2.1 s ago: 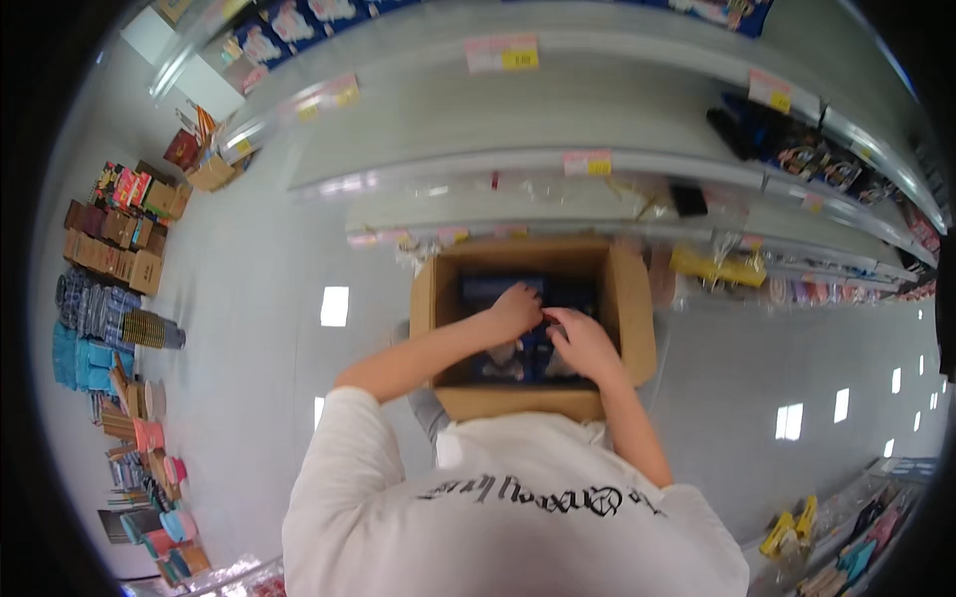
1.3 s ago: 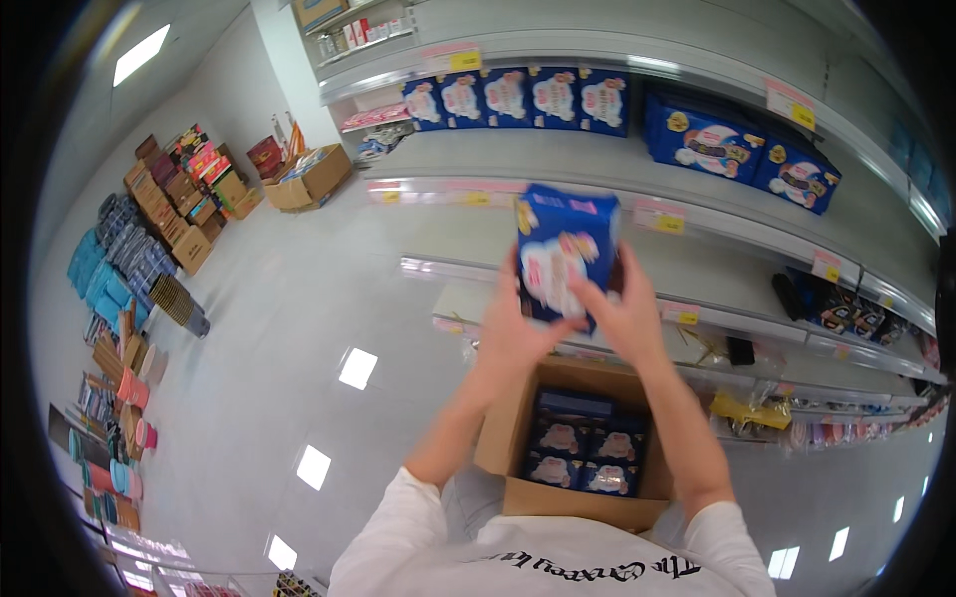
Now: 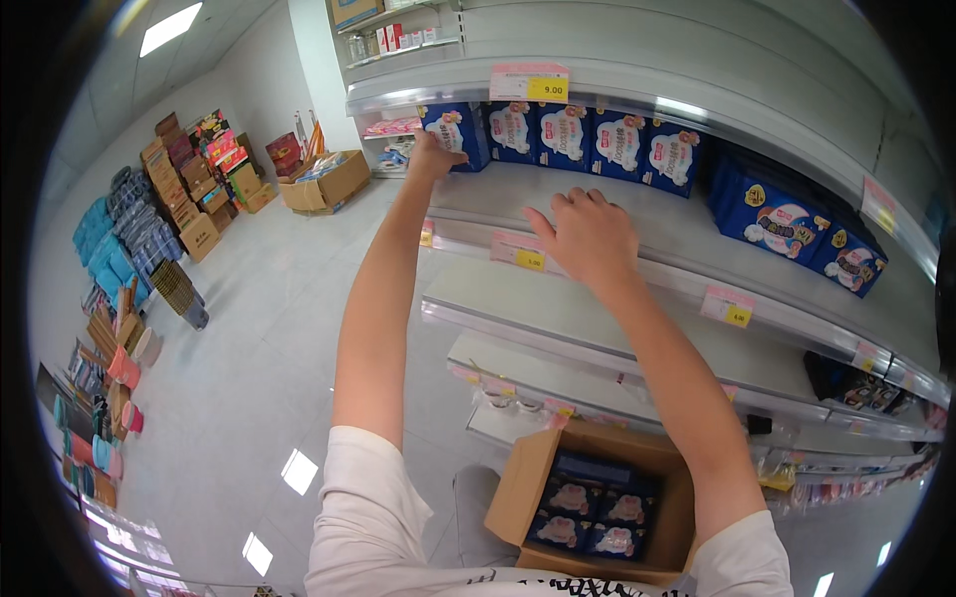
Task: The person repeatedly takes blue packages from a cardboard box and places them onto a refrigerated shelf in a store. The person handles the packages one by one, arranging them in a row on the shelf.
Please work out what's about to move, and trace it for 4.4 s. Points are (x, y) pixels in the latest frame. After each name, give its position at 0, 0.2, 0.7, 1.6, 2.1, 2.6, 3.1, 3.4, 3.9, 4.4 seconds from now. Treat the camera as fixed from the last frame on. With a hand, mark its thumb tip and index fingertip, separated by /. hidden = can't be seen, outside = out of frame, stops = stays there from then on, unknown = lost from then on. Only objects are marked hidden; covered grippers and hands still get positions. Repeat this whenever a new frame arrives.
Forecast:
wide blue pack with moon design: (595, 469) (595, 469) (595, 469) (595, 469) (598, 488) (697, 463) (862, 279) (849, 270) (849, 265) hidden
left hand: (467, 157)/(429, 135) (473, 159)/(431, 134) (524, 275)/(511, 221) (580, 511)/(586, 501) (582, 498)/(590, 479) (654, 475)/(632, 412) (804, 258)/(781, 189) (762, 257)/(757, 200) (765, 255)/(757, 204) (694, 456)/(700, 449)
right hand: (532, 218)/(563, 217) (536, 216)/(567, 218) (551, 226)/(551, 201) (617, 480)/(626, 478) (595, 503)/(607, 485) (724, 489)/(727, 450) (880, 301)/(888, 293) (869, 281)/(877, 276) (859, 278)/(881, 243) (712, 491)/(701, 485)

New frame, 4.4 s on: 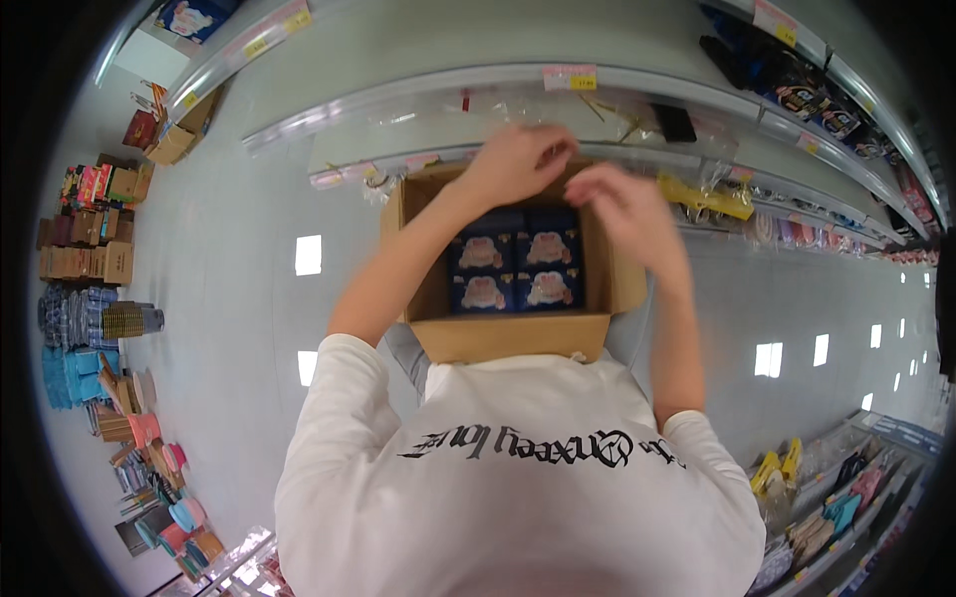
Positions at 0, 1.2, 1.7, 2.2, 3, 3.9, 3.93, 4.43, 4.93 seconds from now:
blue pack with white cloud design: (548, 248) (549, 252) (531, 244) (521, 205) (442, 47) outside outside outside outside
left hand: (562, 157)/(568, 147) (537, 263)/(541, 242) (532, 232)/(533, 211) (489, 200)/(470, 141) (420, 112)/(396, 82) (238, 12)/outside (239, 11)/outside (234, 15)/outside (216, 13)/outside
right hand: (595, 192)/(576, 186) (543, 299)/(538, 282) (557, 245)/(548, 226) (559, 210)/(586, 174) (529, 120)/(580, 39) outside outside outside (435, 170)/(424, 154)

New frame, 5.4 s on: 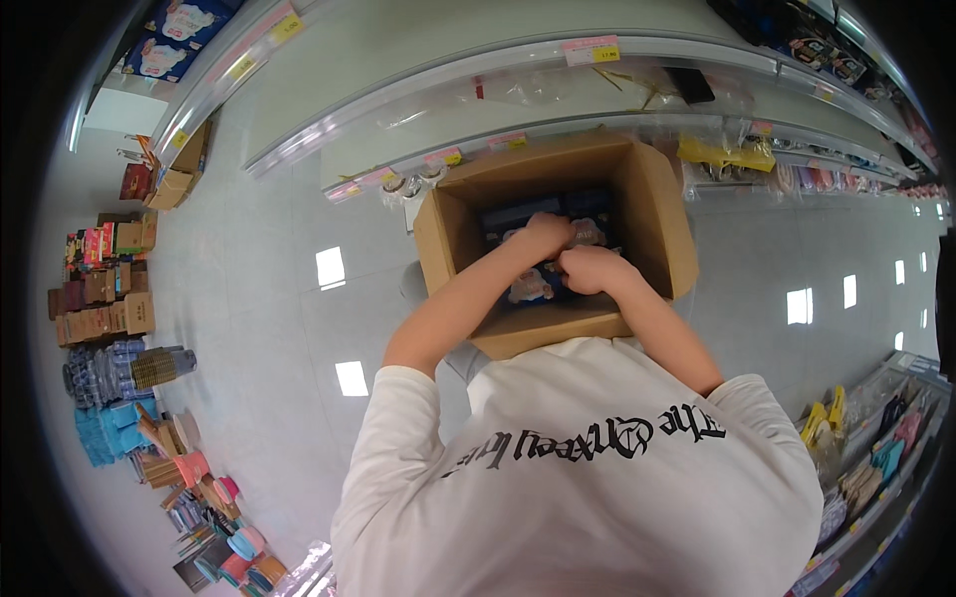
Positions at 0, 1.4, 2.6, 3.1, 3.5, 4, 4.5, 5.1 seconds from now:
blue pack with white cloud design: (583, 236) (507, 192) outside outside stops
blue pack with white cloud design: hidden hidden hidden hidden (523, 284) (530, 285) (547, 262) (552, 178)
left hand: (554, 254)/(562, 240) (504, 224)/(472, 181) (242, 17)/(219, 2) (236, 18)/(211, 4) (307, 20)/outside (538, 283)/(538, 261) (560, 246)/(536, 228) (486, 157)/(469, 120)
right hand: (568, 280)/(567, 276) (535, 214)/(532, 164) outside (285, 26)/(283, 10) (575, 261)/(579, 256) (571, 286)/(576, 285) (569, 218)/(583, 184) (572, 188)/(580, 154)

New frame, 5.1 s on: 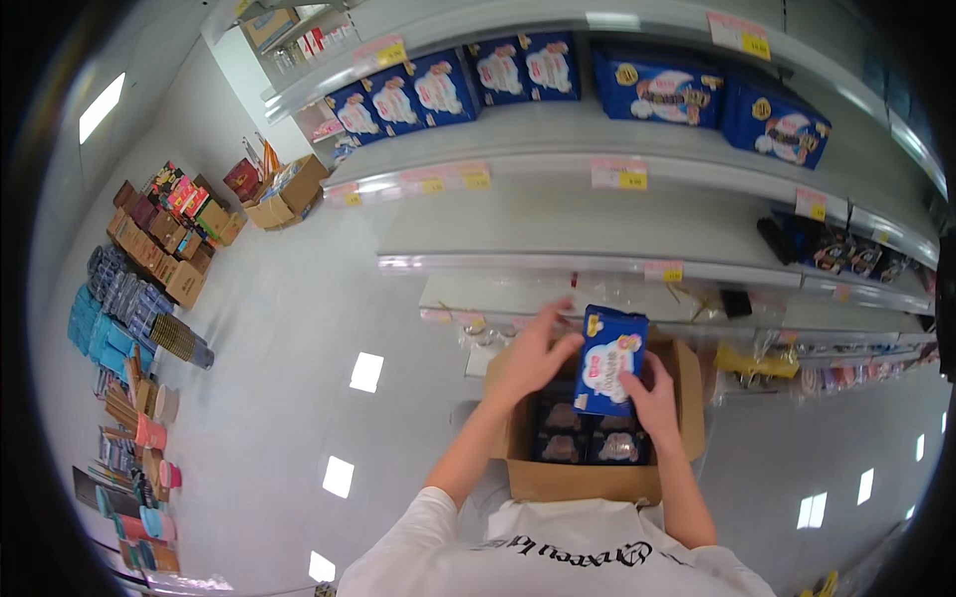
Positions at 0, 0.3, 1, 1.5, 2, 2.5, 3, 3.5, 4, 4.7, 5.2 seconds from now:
blue pack with white cloud design: (611, 361) (601, 191) (495, 80) stops
blue pack with white cloud design: hidden hidden hidden hidden (616, 414) (615, 421) (615, 424) (612, 310) (567, 85) (549, 76) (544, 75)
left hand: (570, 334)/(566, 303) (451, 128)/(440, 108) (481, 132)/(462, 98) (481, 126)/(466, 94) (480, 125)/(477, 100) (617, 436)/(615, 424) (616, 431)/(594, 409) (596, 330)/(578, 314) (508, 99)/(500, 78) (518, 123)/(513, 99) (490, 112)/(496, 95)
right hand: (621, 373)/(634, 348) (642, 177)/(633, 186) (509, 82)/(531, 78) (490, 114)/(483, 96) (628, 420)/(628, 414) (615, 461)/(614, 461) (613, 442)/(614, 441) (623, 355)/(638, 313) (587, 86)/(598, 100) (558, 99)/(577, 98) (568, 245)/(537, 228)

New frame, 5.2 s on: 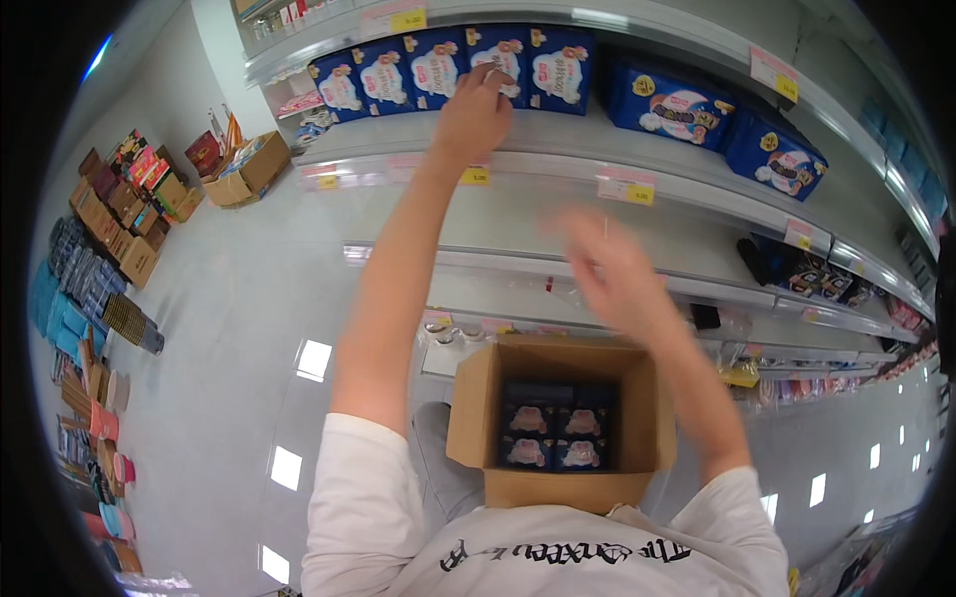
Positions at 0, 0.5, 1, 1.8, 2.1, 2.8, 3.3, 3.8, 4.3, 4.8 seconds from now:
wide blue pack with moon design: (538, 393) (538, 393) (538, 393) (535, 394) (534, 393) (641, 361) (702, 114) (696, 128) (691, 127) (695, 119)
left hand: (499, 99)/(507, 83) (606, 276)/(630, 271) (559, 460)/(561, 445) (545, 410)/(555, 391) (548, 410)/(557, 390) (611, 367)/(620, 310) (663, 118)/(627, 58) (653, 131)/(639, 75) (653, 135)/(628, 65) (653, 122)/(631, 60)
right hand: (574, 254)/(544, 232) (584, 457)/(576, 454) (581, 471)/(572, 468) (577, 474)/(569, 465) (579, 468)/(570, 456) (650, 385)/(677, 340) (736, 144)/(759, 138) (768, 162)/(781, 119) (765, 162)/(781, 125) (718, 155)/(713, 124)

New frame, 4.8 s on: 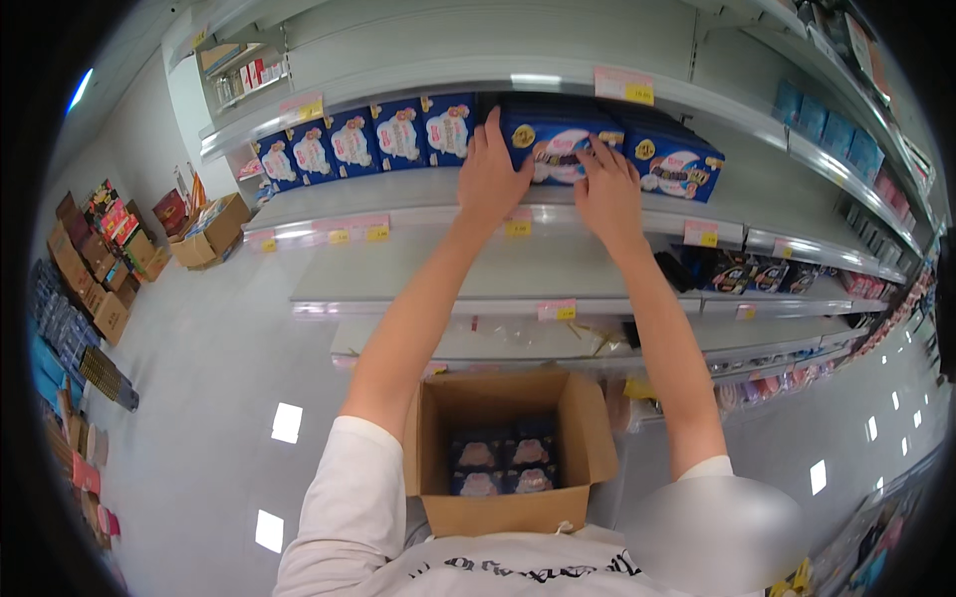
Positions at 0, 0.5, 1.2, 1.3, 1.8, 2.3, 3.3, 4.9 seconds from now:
blue pack with white cloud design: hidden (529, 454) (529, 454) (529, 454) (522, 459) (507, 402) (258, 187) hidden
left hand: (525, 162)/(497, 112) (512, 421)/(516, 410) (511, 470)/(512, 444) (509, 466)/(508, 443) (511, 461)/(510, 443) (477, 420)/(476, 402) (257, 202)/(258, 198) (444, 417)/(451, 411)
right hand: (591, 178)/(583, 150) (541, 442)/(531, 436) (532, 488)/(525, 483) (532, 492)/(525, 488) (529, 488)/(520, 477) (528, 447)/(527, 426) (349, 196)/(361, 175) (469, 381)/(464, 379)

